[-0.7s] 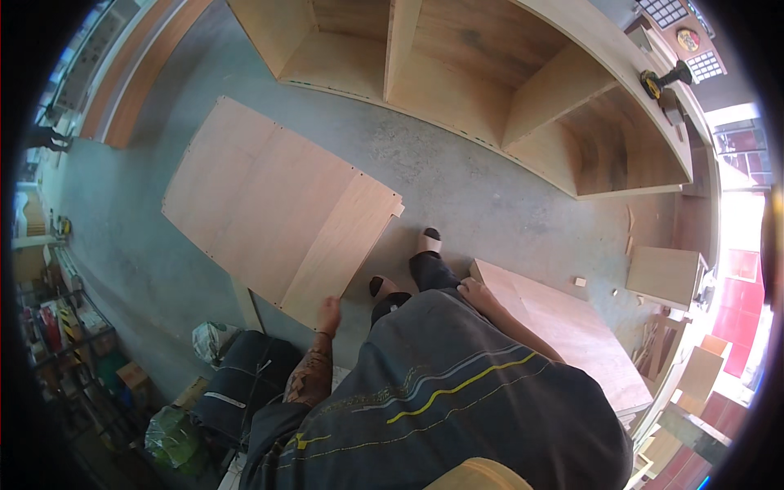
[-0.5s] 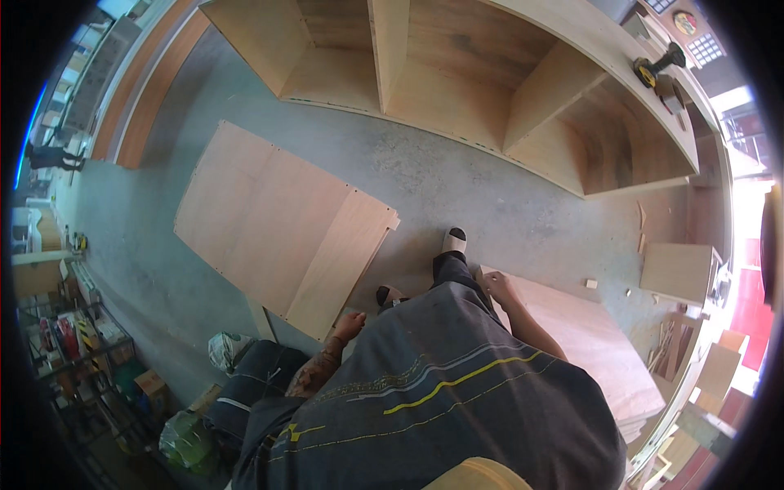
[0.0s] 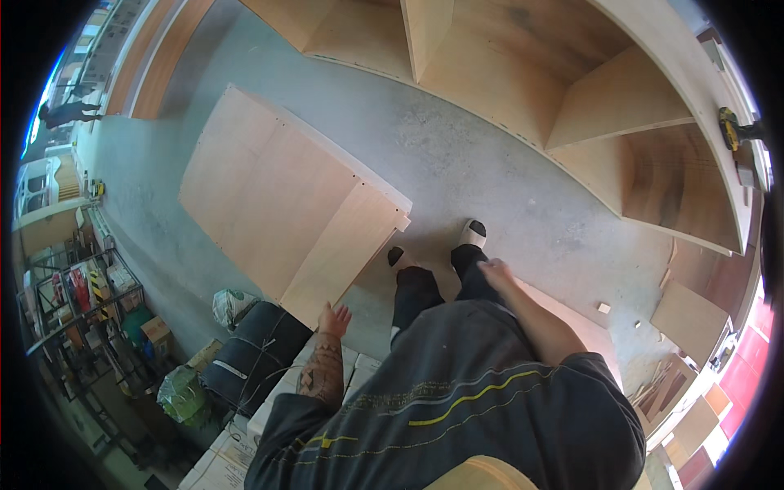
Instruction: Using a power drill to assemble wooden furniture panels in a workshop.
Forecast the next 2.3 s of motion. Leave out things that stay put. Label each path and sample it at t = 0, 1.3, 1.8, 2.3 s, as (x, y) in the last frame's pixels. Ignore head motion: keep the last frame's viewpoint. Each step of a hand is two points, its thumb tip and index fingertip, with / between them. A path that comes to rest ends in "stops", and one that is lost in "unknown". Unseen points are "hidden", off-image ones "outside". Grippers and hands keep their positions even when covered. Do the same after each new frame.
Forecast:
left hand: (325, 299)/(334, 302) (314, 301)/(323, 291) (312, 305)/(326, 295) (316, 299)/(337, 296)
right hand: (480, 262)/(485, 267) (373, 235)/(381, 243) (430, 264)/(420, 269) (461, 253)/(454, 258)

